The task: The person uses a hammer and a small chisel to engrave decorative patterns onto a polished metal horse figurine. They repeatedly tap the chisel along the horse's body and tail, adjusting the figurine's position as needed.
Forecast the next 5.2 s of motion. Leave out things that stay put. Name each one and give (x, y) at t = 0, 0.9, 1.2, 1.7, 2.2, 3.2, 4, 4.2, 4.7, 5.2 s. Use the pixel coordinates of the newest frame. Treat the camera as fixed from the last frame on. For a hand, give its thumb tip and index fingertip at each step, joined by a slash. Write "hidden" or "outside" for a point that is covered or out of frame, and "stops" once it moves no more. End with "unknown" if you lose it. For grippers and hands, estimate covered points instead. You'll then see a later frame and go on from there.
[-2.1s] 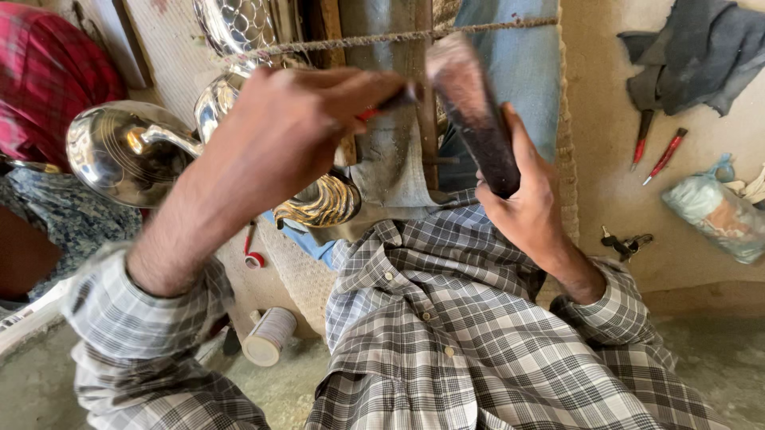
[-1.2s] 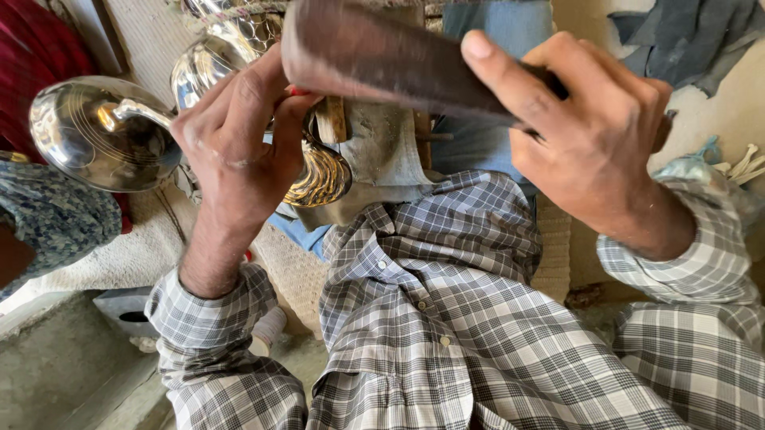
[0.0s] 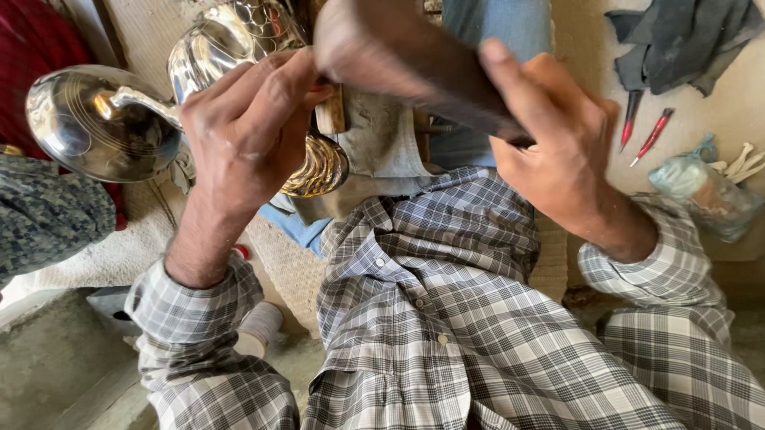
dark wooden mallet stick: (430, 72) (487, 77) (574, 60) (493, 56) (418, 59) (480, 68) (502, 86) (454, 109) (443, 105) (610, 133)
small chisel with red band: (320, 81) (313, 67) (314, 77) (295, 92) (281, 103) (343, 90) (322, 110) (314, 121) (280, 104) (237, 82)
left hand: (298, 78)/(310, 60) (312, 69)/(325, 24) (303, 87)/(314, 50) (297, 89)/(298, 48) (271, 93)/(269, 85) (292, 102)/(338, 65) (293, 113)/(308, 86) (298, 115)/(297, 97) (295, 119)/(309, 90) (255, 101)/(225, 67)
right hand: (489, 100)/(505, 54) (490, 123)/(535, 62) (512, 110)/(587, 50) (502, 101)/(527, 31) (509, 86)/(496, 48) (507, 99)/(539, 45) (531, 100)/(533, 86) (519, 97)/(498, 94) (530, 87)/(458, 65) (500, 140)/(541, 84)

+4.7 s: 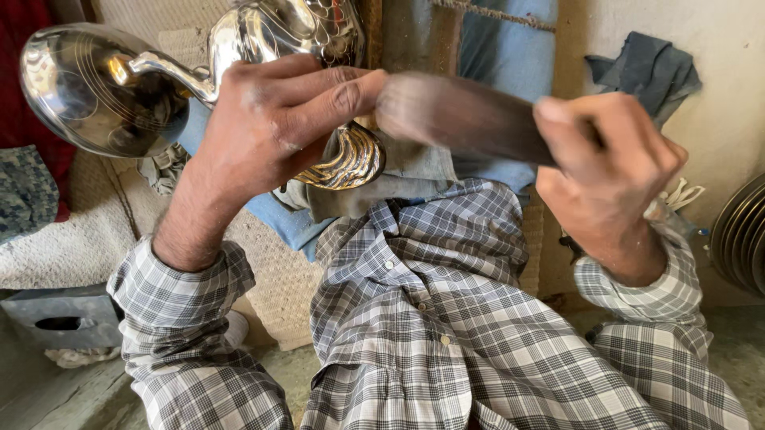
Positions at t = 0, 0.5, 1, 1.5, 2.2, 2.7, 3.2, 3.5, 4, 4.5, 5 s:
dark wooden mallet stick: (484, 119) (608, 166) (570, 115) (561, 107) (620, 97) (520, 112) (637, 167) (539, 124) (656, 136) (457, 95) (413, 175)
small chisel with red band: (350, 90) (324, 60) (411, 91) (413, 96) (374, 81) (401, 102) (417, 119) (394, 92) (392, 102) (350, 102) (315, 102)
left hand: (340, 110)/(375, 83) (332, 82)/(323, 42) (398, 110)/(461, 58) (390, 123)/(447, 70) (366, 89)/(392, 59) (379, 107)/(432, 79) (363, 104)/(438, 97) (390, 103)/(421, 73) (366, 111)/(413, 74) (315, 88)/(326, 73) (316, 151)/(303, 128)
right hand: (553, 117)/(523, 85) (513, 161)/(555, 117) (496, 173)/(562, 130) (509, 156)/(547, 127) (530, 151)/(634, 121) (504, 160)/(526, 125) (529, 163)/(650, 163) (512, 158)/(576, 126) (547, 142)/(670, 118) (567, 102)/(543, 90) (568, 138)/(491, 168)

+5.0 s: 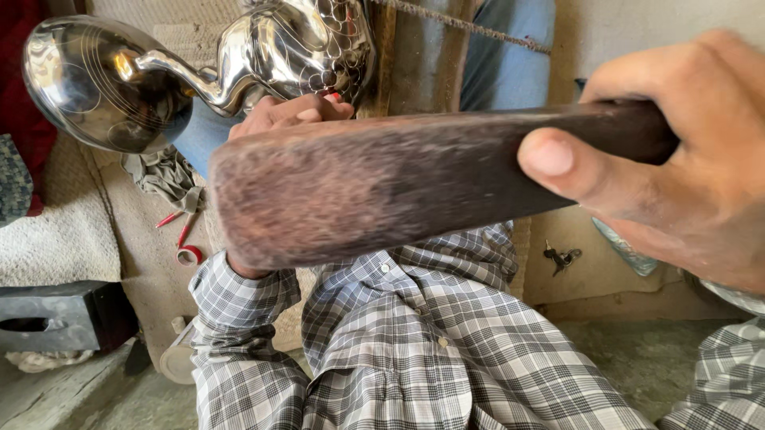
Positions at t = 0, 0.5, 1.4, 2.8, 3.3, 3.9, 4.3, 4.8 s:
dark wooden mallet stick: (436, 177) (452, 215) (409, 218) (562, 121) (551, 157) (682, 199) (516, 130) (493, 138)
small chisel with red band: (333, 99) (326, 134) (305, 134) (426, 120) (436, 138) (433, 137) (413, 129) (390, 120)
left hand: (330, 148)/(319, 124) (346, 115)/(304, 130) (334, 127)/(263, 128) (398, 123)/(464, 102) (384, 134)/(457, 118) (367, 124)/(455, 111) (375, 123)/(400, 110) (383, 140)/(367, 111)
right hand: (583, 152)/(529, 172) (529, 176)/(443, 220) (543, 165)/(448, 194) (536, 161)/(600, 118) (535, 157)/(573, 140) (564, 144)/(600, 140) (588, 126)/(583, 122) (633, 159)/(540, 123)

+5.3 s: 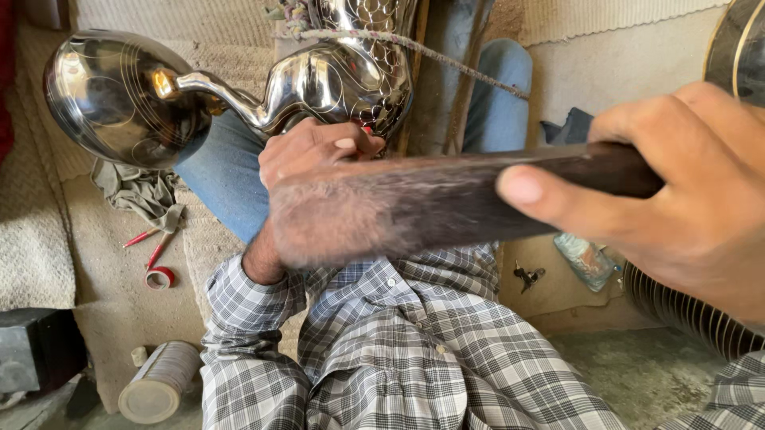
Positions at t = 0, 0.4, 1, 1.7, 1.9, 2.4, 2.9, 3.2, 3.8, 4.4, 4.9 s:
dark wooden mallet stick: (460, 201) (507, 128) (512, 138) (617, 146) (581, 186) (649, 290) (681, 259) (672, 205) (649, 111) (557, 80) (518, 85)
small chisel with red band: (367, 130) (335, 113) (367, 122) (412, 135) (440, 177) (438, 195) (443, 189) (449, 187) (416, 158) (364, 150) (353, 138)
left hand: (383, 154)/(358, 136) (358, 126)/(334, 95) (374, 152)/(376, 133) (424, 144)/(449, 108) (423, 170)/(472, 172) (413, 199)/(485, 201) (392, 167)/(475, 177) (401, 174)/(482, 167) (384, 168)/(420, 130) (389, 157)/(346, 126) (371, 152)/(329, 110)
right hand: (564, 201)/(499, 174) (647, 137)/(567, 112) (626, 159)/(570, 96) (555, 192)/(638, 136) (531, 204)/(586, 175) (577, 215)/(614, 217) (617, 203)/(688, 213) (582, 188)/(648, 169) (607, 169)/(662, 104) (611, 132)/(600, 56) (614, 108)/(566, 36)

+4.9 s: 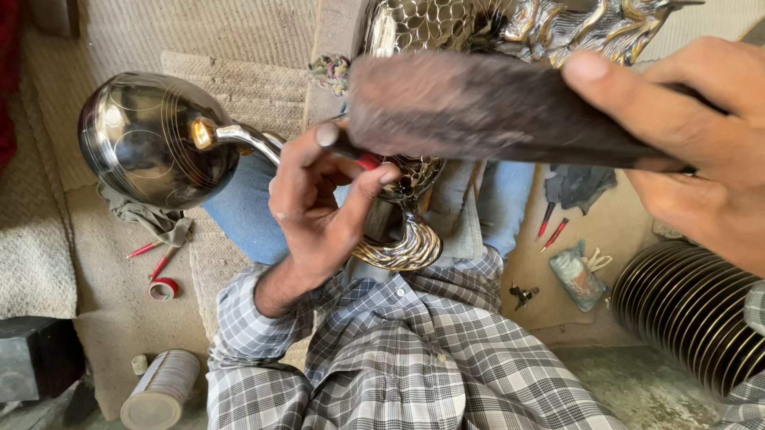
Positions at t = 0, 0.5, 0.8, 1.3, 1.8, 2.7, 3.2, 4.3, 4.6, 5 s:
dark wooden mallet stick: (526, 113) (670, 98) (558, 168) (707, 251) (597, 221) (601, 254) (668, 161) (601, 180) (673, 248) (610, 248)
small chisel with red band: (362, 156) (421, 163) (427, 180) (452, 209) (463, 195) (455, 217) (447, 192) (461, 192) (463, 197) (465, 220)
left hand: (379, 170)/(340, 129) (421, 183)/(434, 129) (420, 189)/(444, 152) (391, 201)/(470, 190) (453, 209)/(515, 179) (434, 218)/(491, 209) (414, 204)/(462, 166) (444, 209)/(490, 174) (449, 213)/(503, 185) (440, 229)/(497, 208)
right hand: (617, 139)/(576, 73) (638, 160)/(700, 81) (618, 205)/(673, 151) (626, 218)/(642, 221) (570, 233)/(640, 213) (564, 243)/(595, 231) (583, 200)/(652, 151) (591, 206)/(652, 171) (596, 230)/(691, 211) (555, 240)/(605, 215)

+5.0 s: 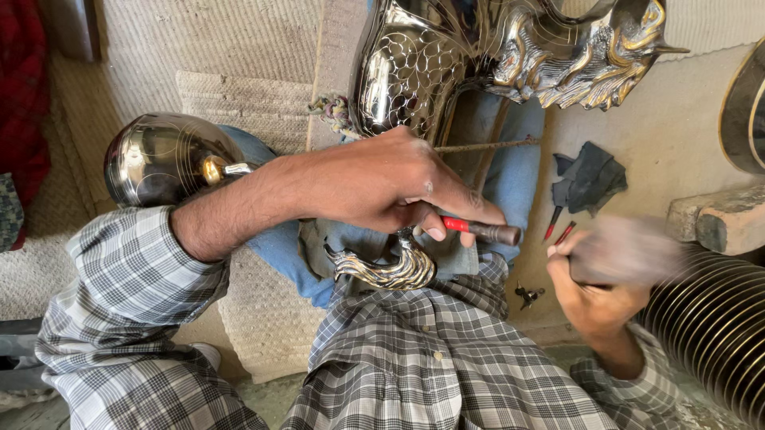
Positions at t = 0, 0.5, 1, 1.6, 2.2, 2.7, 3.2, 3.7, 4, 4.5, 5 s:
dark wooden mallet stick: (619, 254) (643, 333) (641, 297) (618, 304) (591, 184) (600, 100) (553, 150) (589, 188) (542, 215) (612, 119) (495, 171)
small chisel with red band: (466, 227) (460, 242) (464, 241) (469, 234) (414, 162) (414, 173) (430, 182) (455, 206) (452, 215) (417, 186) hidden
left hand: (441, 236)/(498, 215) (429, 237)/(498, 240) (432, 227)/(500, 243) (445, 234)/(511, 230) (428, 182)/(420, 127) (426, 190)/(409, 141) (437, 202)/(441, 151) (429, 216)/(479, 180) (418, 217)/(475, 201) (419, 199)/(418, 152) (409, 215)/(383, 201)
right hand: (563, 245)/(614, 221) (559, 272)/(591, 254) (564, 263)/(620, 254) (572, 249)/(595, 251) (590, 210)/(642, 175) (636, 158)/(635, 85) (635, 189)/(596, 109) (609, 233)/(652, 152) (590, 242)/(585, 197) (640, 195)/(653, 119) (624, 194)/(546, 150)

